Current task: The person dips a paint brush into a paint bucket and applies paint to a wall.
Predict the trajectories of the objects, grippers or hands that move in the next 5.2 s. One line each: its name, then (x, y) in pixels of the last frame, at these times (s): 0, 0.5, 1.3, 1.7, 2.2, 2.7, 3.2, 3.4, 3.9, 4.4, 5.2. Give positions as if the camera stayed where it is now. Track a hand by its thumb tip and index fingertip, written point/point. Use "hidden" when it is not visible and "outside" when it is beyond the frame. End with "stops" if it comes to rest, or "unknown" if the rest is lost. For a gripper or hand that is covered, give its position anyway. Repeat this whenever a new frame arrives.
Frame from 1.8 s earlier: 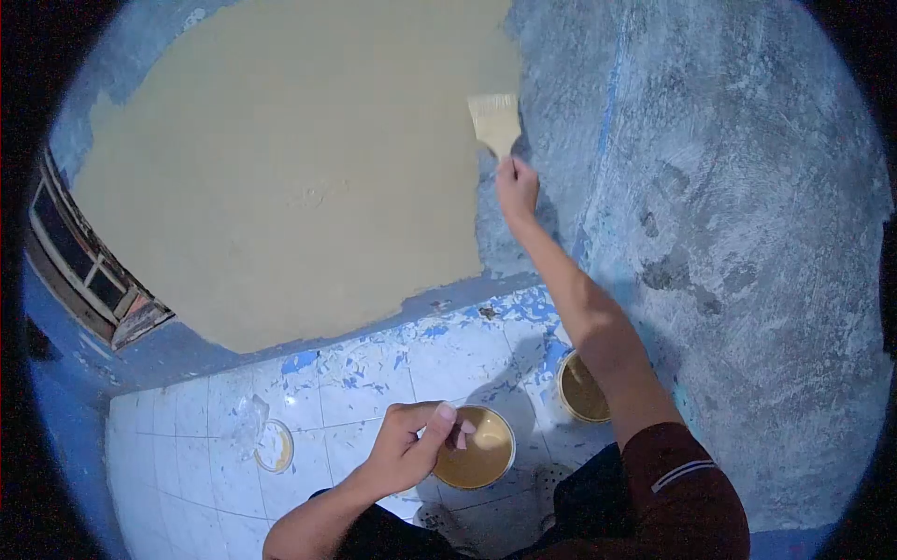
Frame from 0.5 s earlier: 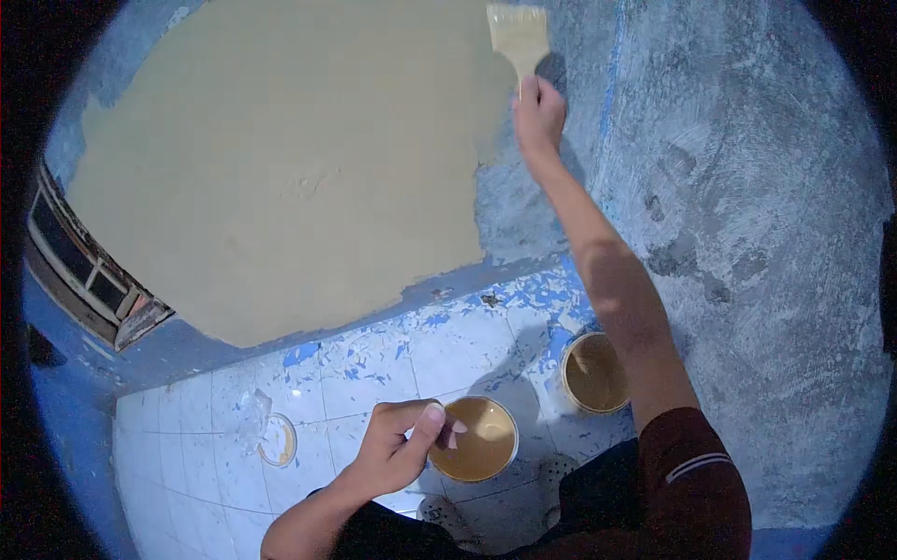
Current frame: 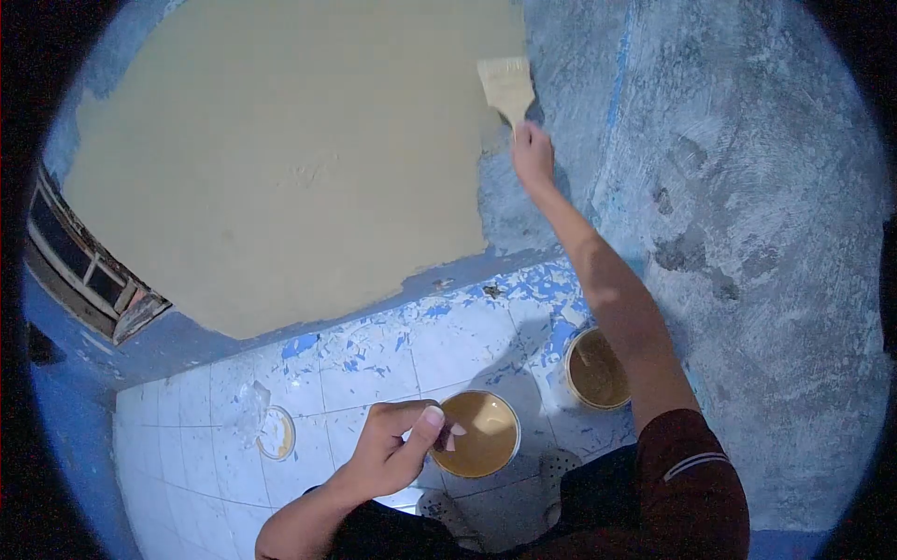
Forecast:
paint brush with red-tipped handle: (512, 102) (508, 250) (542, 42) outside outside (515, 68) (512, 170) (515, 207) (543, 2) outside (511, 32)
left hand: (435, 407)/(454, 433) (418, 413)/(442, 437) (463, 453)/(468, 456) (485, 462)/(478, 462) (482, 479)/(488, 473) (475, 470)/(471, 467) (472, 449)/(463, 455) (469, 450)/(464, 455) (466, 457)/(459, 460) (473, 460)/(468, 461) (469, 465)/(468, 462)
right hand: (520, 125)/(515, 134) (518, 262)/(520, 274) (548, 73)/(543, 84) outside outside/(508, 2) (521, 89)/(516, 104) (520, 188)/(523, 200) (524, 222)/(525, 231) (546, 25)/(540, 39) outside (515, 50)/(512, 70)

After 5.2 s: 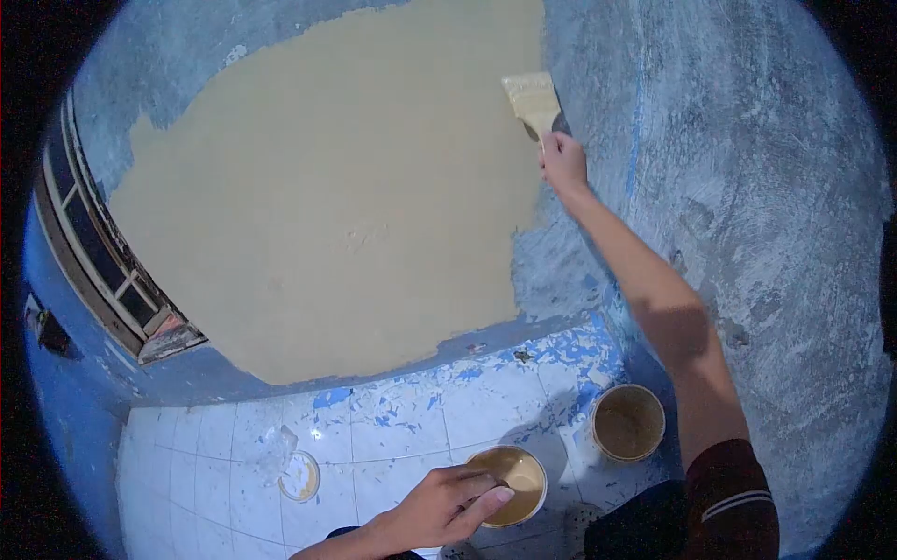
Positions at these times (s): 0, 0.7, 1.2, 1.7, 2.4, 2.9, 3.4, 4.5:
paint brush with red-tipped handle: (540, 115) (541, 274) (547, 122) (509, 12) (534, 258) (522, 100) (486, 27) (515, 285)
left hand: (505, 495)/(503, 495) (504, 501)/(497, 504) (516, 511)/(510, 508) (514, 511)/(515, 505) (511, 525)/(519, 515) (524, 538)/(536, 521) (532, 546)/(549, 524) (548, 546)/(532, 533)
right hand: (543, 132)/(541, 151) (548, 288)/(550, 301) (552, 142)/(549, 169) (514, 23)/(505, 46) (537, 267)/(534, 283) (523, 122)/(519, 139) (490, 43)/(484, 70) (517, 299)/(517, 310)

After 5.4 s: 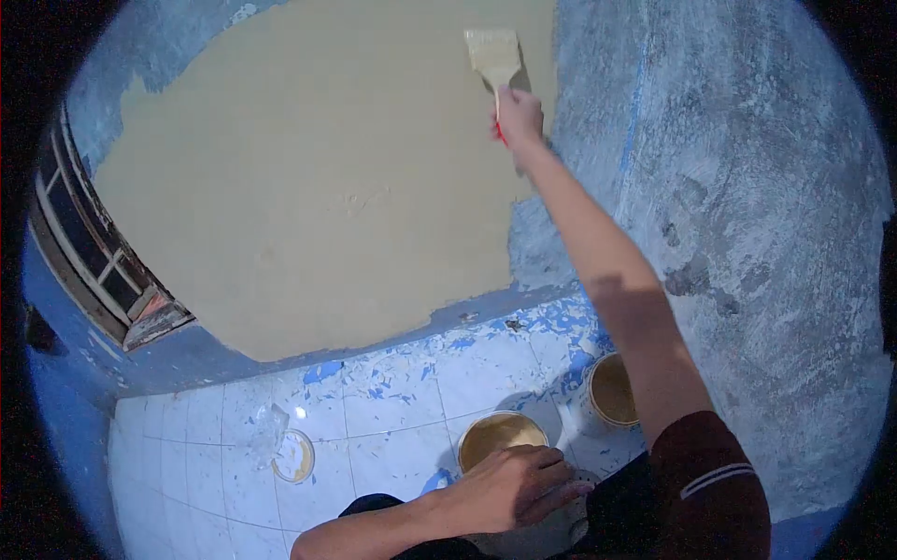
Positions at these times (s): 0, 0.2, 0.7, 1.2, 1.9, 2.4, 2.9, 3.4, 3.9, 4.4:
paint brush with red-tipped handle: (498, 71) (494, 140) (506, 289) (492, 168) (480, 6) (485, 144) (505, 328) (534, 222) (448, 228) (460, 347)
left hand: (578, 489)/(570, 478) (576, 492)/(571, 480) (557, 490)/(579, 468) (575, 489)/(562, 485) (571, 481)/(567, 470) (575, 489)/(554, 484) (576, 501)/(566, 491) (572, 496)/(553, 487) (447, 355)/(426, 335) (468, 385)/(468, 345)
right hand: (501, 86)/(494, 106) (497, 157)/(491, 174) (510, 299)/(509, 306) (496, 188)/(492, 206) (484, 22)/(479, 42) (487, 159)/(483, 182) (503, 333)/(504, 342) (536, 239)/(527, 256) (454, 248)/(443, 252) (455, 346)/(454, 363)

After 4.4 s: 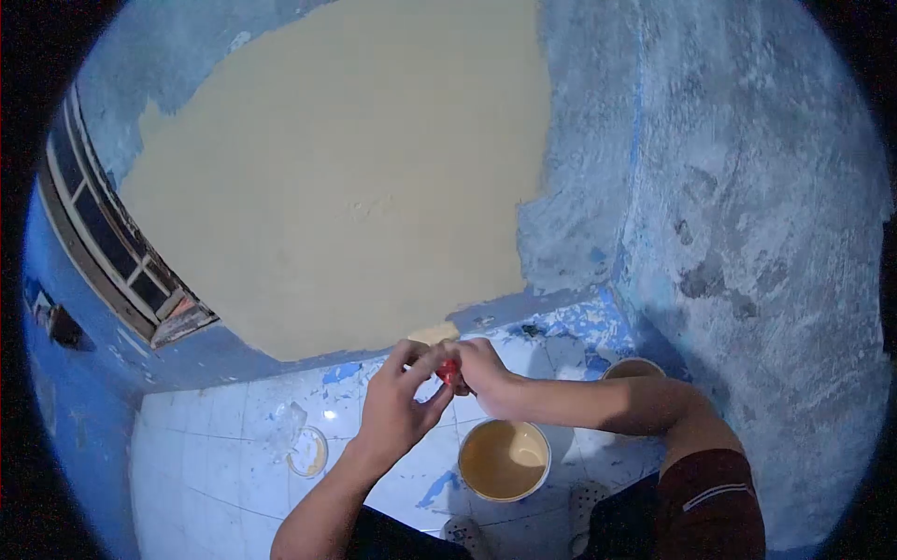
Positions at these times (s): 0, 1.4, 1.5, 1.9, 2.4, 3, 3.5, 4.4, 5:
paint brush with red-tipped handle: (440, 347) (492, 441) (494, 444) (499, 445) stops
left hand: (445, 385)/(442, 345) (490, 424)/(479, 421) (492, 428)/(481, 425) (500, 438)/(489, 433) (502, 439)/(492, 434) (501, 444)/(492, 440) stops
right hand: (439, 347)/(438, 364) (522, 253)/(526, 287) (527, 248)/(531, 282) (534, 233)/(541, 261) (546, 248)/(561, 260) (477, 327)/(444, 303) (477, 326)/(454, 311) (487, 290)/(479, 274) (485, 302)/(479, 285)

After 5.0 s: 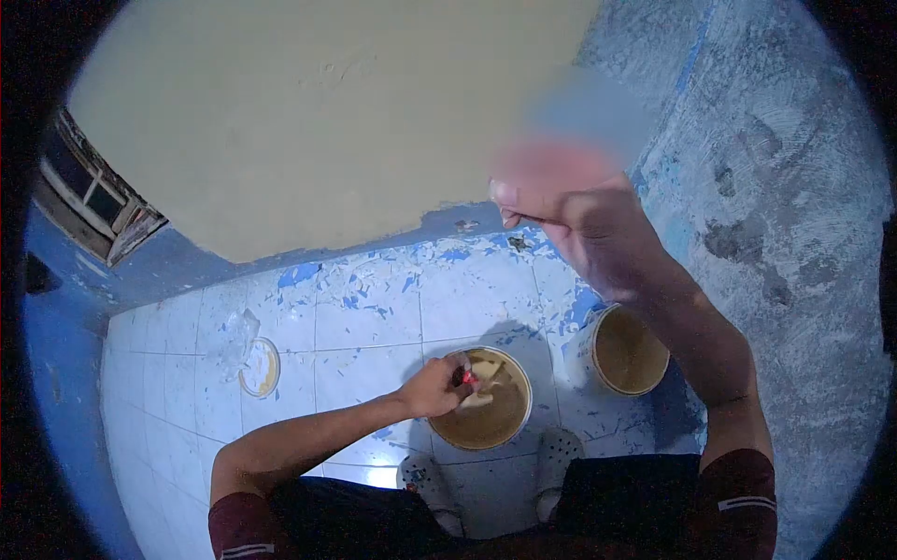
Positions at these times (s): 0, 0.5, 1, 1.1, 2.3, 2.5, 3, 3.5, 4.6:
paint brush with red-tipped handle: (474, 393) (473, 386) (483, 390) (484, 391) (476, 369) (472, 360) (472, 369) (467, 368) (480, 355)
left hand: (477, 385)/(463, 380) (467, 375)/(460, 372) (466, 395)/(472, 385) (466, 396)/(472, 388) (464, 347)/(457, 346) (457, 326)/(452, 329) (459, 338)/(449, 342) (439, 314)/(442, 331) (442, 327)/(442, 343)
right hand: (509, 193)/(496, 166) (484, 175)/(481, 192) (467, 198)/(476, 215) (471, 204)/(481, 219) (506, 316)/(498, 295) (487, 335)/(482, 312) (457, 362)/(470, 345) (459, 334)/(469, 345) (476, 308)/(483, 326)

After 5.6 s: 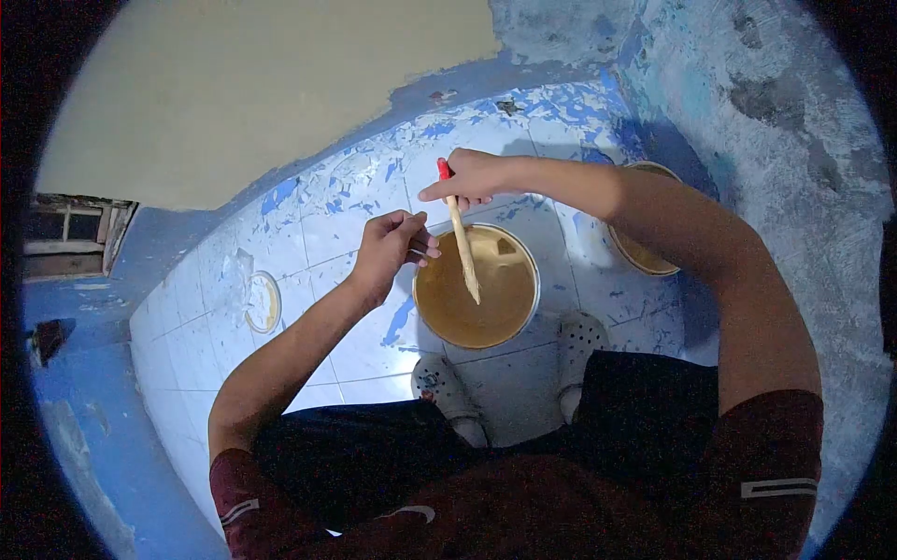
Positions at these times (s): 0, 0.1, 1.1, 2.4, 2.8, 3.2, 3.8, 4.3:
paint brush with red-tipped handle: (461, 238) (458, 240) (446, 241) (453, 15) (551, 9) (542, 37) (536, 35) (529, 3)
left hand: (422, 214)/(424, 232) (425, 217)/(425, 236) (443, 216)/(437, 224) (455, 5)/(437, 4) (548, 12)/(549, 5) (542, 41)/(538, 34) (537, 40)/(532, 35) (528, 4)/outside
right hand: (423, 199)/(459, 204) (417, 197)/(458, 204) (398, 185)/(444, 201) (563, 353)/(578, 349) (538, 356)/(540, 353) (529, 346)/(535, 346) (532, 347)/(537, 347) (529, 345)/(527, 344)

